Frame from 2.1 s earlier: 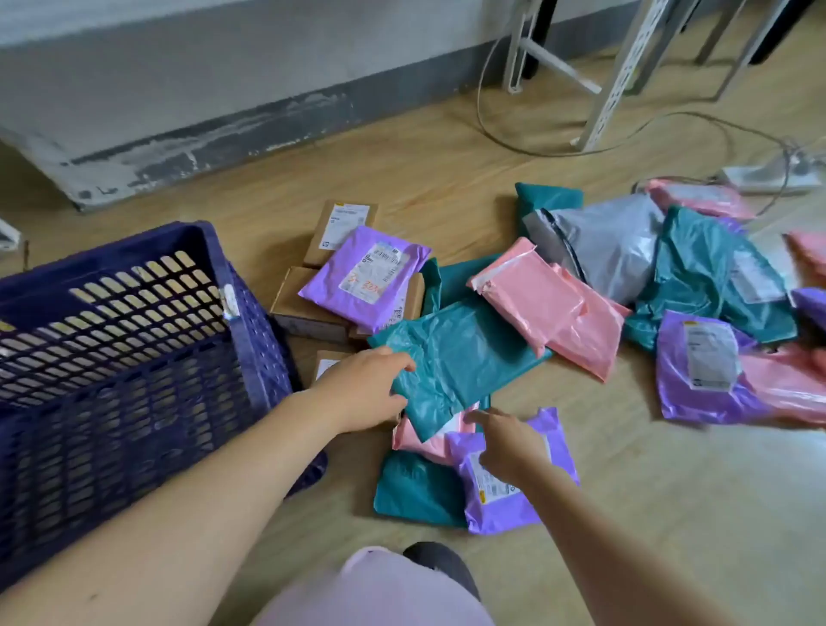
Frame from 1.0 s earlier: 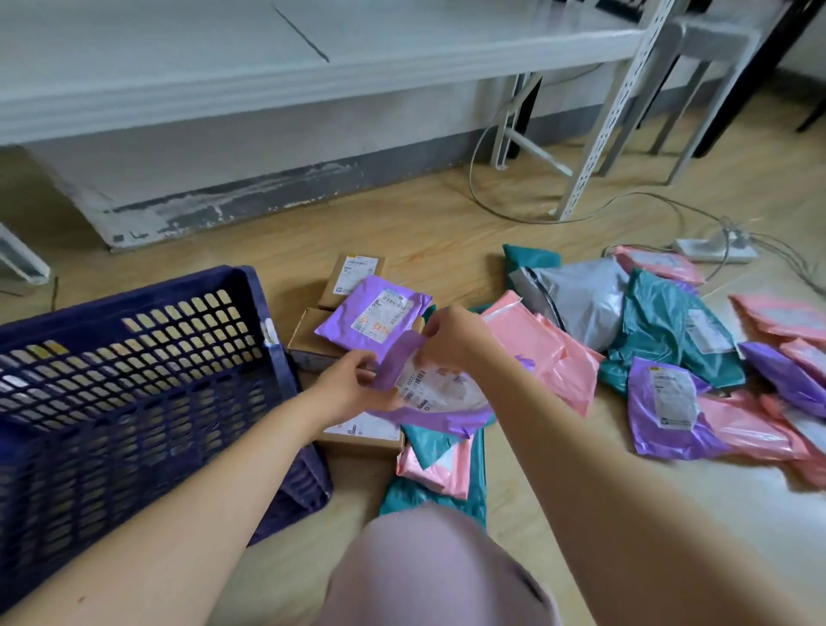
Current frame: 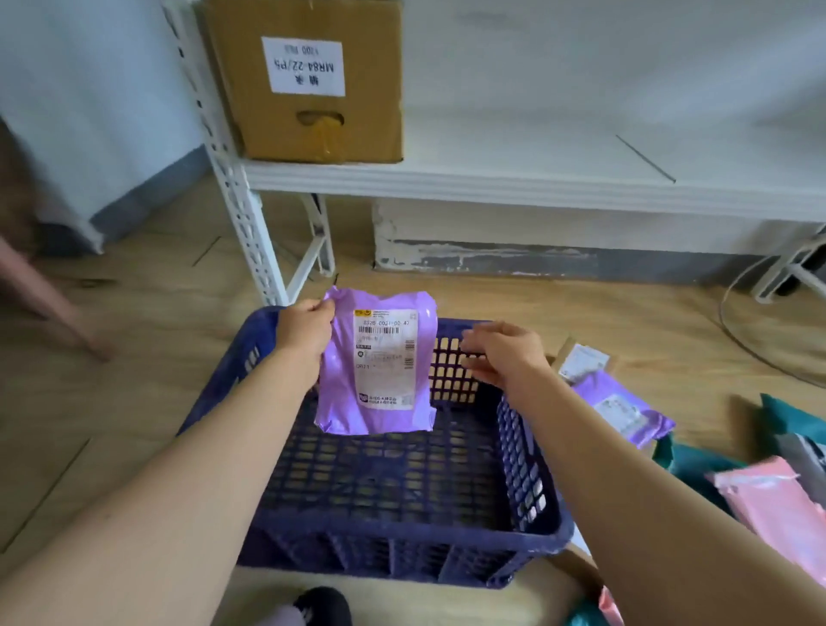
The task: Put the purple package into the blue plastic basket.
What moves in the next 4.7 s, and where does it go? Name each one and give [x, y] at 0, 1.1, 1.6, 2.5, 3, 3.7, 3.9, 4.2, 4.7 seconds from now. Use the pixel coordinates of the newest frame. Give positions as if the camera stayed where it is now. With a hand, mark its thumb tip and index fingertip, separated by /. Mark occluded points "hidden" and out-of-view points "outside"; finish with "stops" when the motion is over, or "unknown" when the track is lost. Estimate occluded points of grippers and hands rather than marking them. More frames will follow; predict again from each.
purple mailer with yellow-marked label: [378, 361] [314, 413] [309, 423] stops
left hand: [333, 301]/[344, 316] [274, 413]/[273, 389] [272, 424]/[281, 397] [391, 388]/[394, 374] [519, 372]/[527, 356] [582, 407]/[597, 395] [581, 407]/[596, 396] [585, 407]/[598, 395] [586, 399]/[601, 375]
right hand: [462, 337]/[467, 329] [329, 426]/[342, 405] [331, 446]/[315, 423] [436, 379]/[416, 370] [584, 377]/[558, 365] [593, 462]/[579, 459] [593, 470]/[578, 468] [593, 472]/[581, 462] [642, 440]/[637, 420]

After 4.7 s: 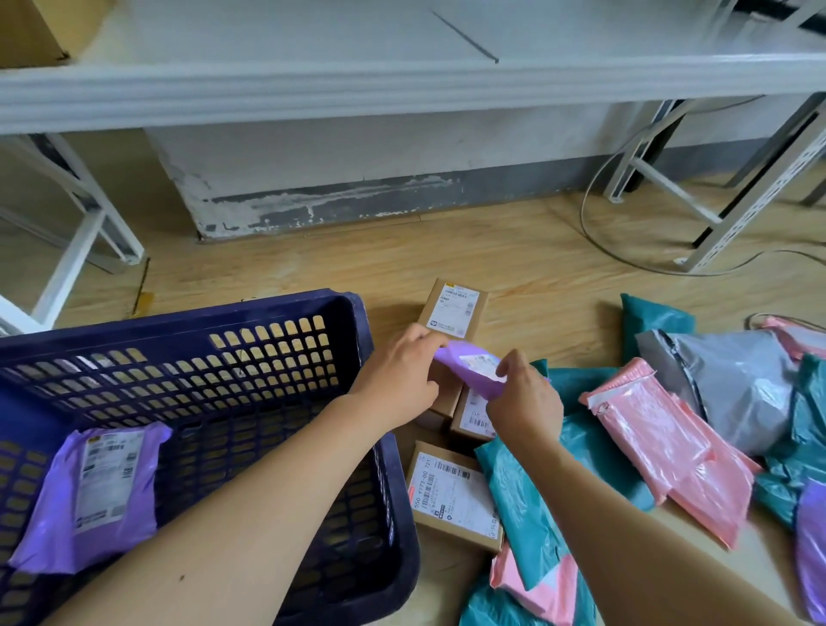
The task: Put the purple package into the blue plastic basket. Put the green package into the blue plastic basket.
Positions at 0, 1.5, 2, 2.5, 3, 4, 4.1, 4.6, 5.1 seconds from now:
purple mailer with red handwriting: [472, 368] [135, 424] [85, 508] [70, 596] [77, 596] [94, 552] stops
left hand: [435, 371]/[450, 333] [7, 468]/[41, 438] outside outside outside/[75, 569] [91, 514]/[109, 502] [122, 497]/[130, 491] [250, 407]/[262, 398] [434, 387]/[448, 378]
right hand: [508, 397]/[502, 373] [178, 420]/[132, 420] [120, 479]/[86, 489] [106, 572]/[88, 579] [117, 556]/[112, 527] [162, 488]/[153, 476] [177, 474]/[165, 465] [282, 420]/[261, 412] [499, 403]/[466, 393]

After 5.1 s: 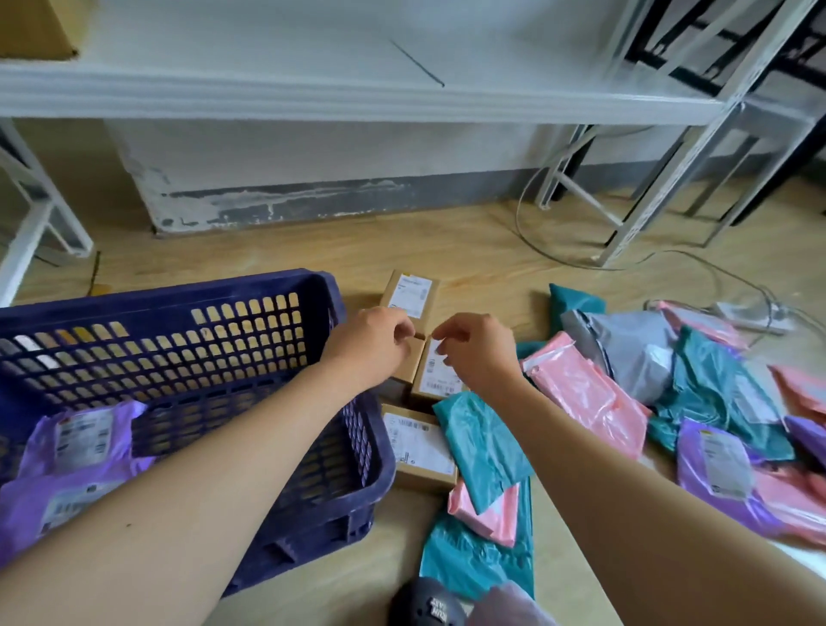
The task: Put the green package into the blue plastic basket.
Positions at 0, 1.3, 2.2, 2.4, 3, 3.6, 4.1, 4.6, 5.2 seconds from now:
green plastic mailer: [488, 445] [488, 445] [527, 352] [507, 327] [502, 239] [381, 261] [138, 287] [80, 451] [78, 517]
left hand: [404, 334]/[414, 329] [438, 411]/[440, 383] [483, 373]/[454, 307] [458, 385]/[431, 335] [416, 275]/[429, 299] [326, 210]/[247, 152] [79, 304]/[99, 334] outside outside
right hand: [454, 346]/[428, 339] [460, 433]/[462, 430] [590, 296]/[563, 271] [599, 245]/[570, 223] [516, 216]/[521, 69] [428, 240]/[424, 255] [202, 325]/[194, 322] [132, 463]/[139, 440] [124, 516]/[117, 511]

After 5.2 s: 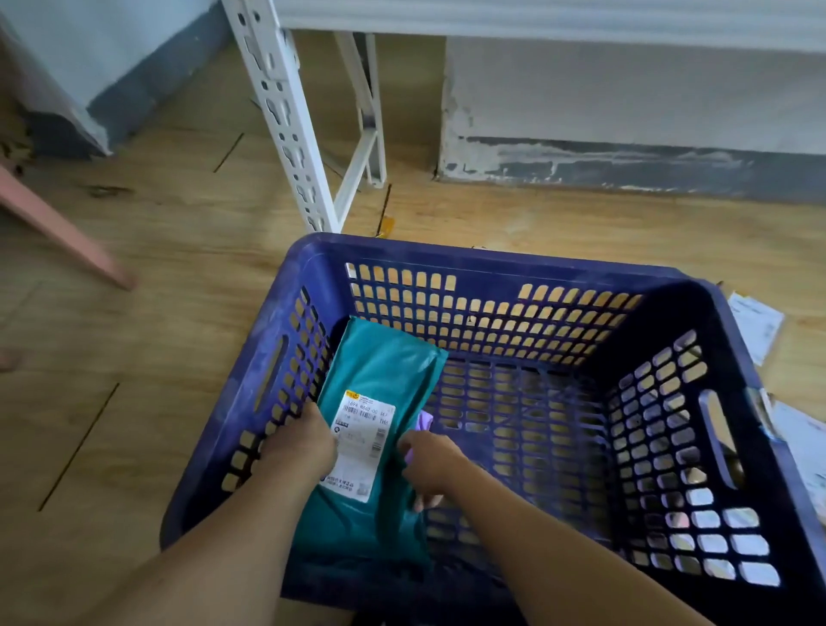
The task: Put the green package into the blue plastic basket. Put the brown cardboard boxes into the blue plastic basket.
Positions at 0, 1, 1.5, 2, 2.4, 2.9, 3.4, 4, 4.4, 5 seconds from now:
green plastic mailer: [368, 439] [436, 406] stops
brown cardboard box with red-marked label: [800, 452] [800, 452] [800, 452] [800, 452] [800, 452] [811, 451] [814, 452] outside outside [720, 369]
left hand: [329, 433]/[302, 401] [394, 436]/[392, 407] [552, 397]/[548, 381] [786, 356]/[794, 351] outside outside [825, 408]/outside outside outside [751, 277]/[666, 334]
right hand: [417, 469]/[404, 455] [457, 448]/[443, 410] [620, 384]/[592, 365] outside outside [759, 460]/[816, 450] [753, 456]/outside outside outside [780, 469]/[822, 288]

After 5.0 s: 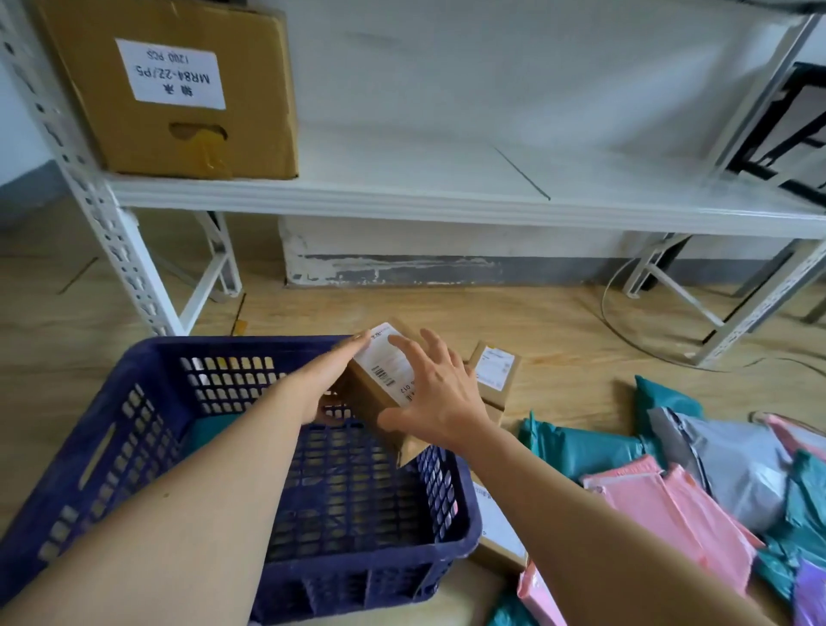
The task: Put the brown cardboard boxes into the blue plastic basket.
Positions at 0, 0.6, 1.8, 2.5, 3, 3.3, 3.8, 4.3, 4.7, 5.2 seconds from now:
brown cardboard box with red-marked label: [391, 382] [349, 396] [377, 423] [376, 421] [385, 413] stops
brown cardboard box with blue-marked label: [490, 416] [490, 416] [490, 416] [490, 416] [490, 416] [490, 416] [490, 416] [490, 416] [466, 423] [463, 429]
left hand: [374, 331]/[367, 368] [329, 378]/[310, 394] [350, 438]/[348, 431] [347, 418]/[338, 410] [366, 383]/[364, 372] [392, 356]/[396, 345] [465, 367]/[468, 353] [488, 382]/[498, 376] [478, 388]/[488, 383] [473, 386]/[480, 382]
right hand: [377, 417]/[388, 332] [381, 413]/[384, 389] [388, 433]/[393, 425] [388, 428]/[386, 419] [398, 386]/[386, 381] [433, 369]/[416, 362] [511, 382]/[494, 374] [506, 421]/[498, 402] [473, 438]/[476, 409] [463, 448]/[474, 400]

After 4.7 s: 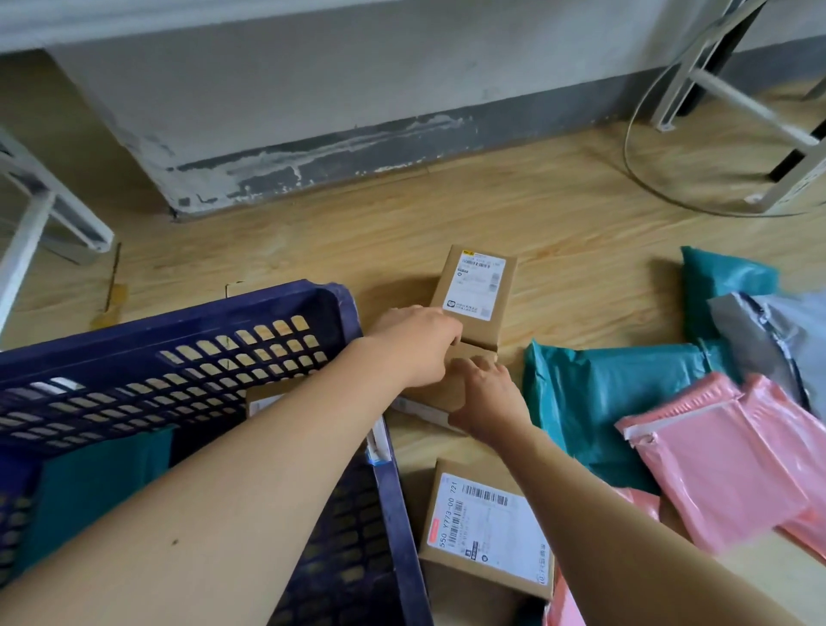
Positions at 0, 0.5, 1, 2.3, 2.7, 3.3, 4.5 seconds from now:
brown cardboard box with blue-marked label: [439, 390] [438, 397] [462, 389] [302, 438] [144, 486] [125, 447] [201, 472]
left hand: [442, 348]/[461, 331] [434, 343]/[449, 330] [448, 335]/[465, 309] [165, 282]/[260, 335] outside/[73, 395] [113, 432]/[106, 432] [208, 485]/[193, 466]
right hand: [452, 413]/[452, 363] [440, 427]/[449, 348] [465, 416]/[486, 345] [370, 512]/[348, 307] [145, 509]/[199, 393] [140, 507]/[163, 467] [228, 498]/[259, 486]

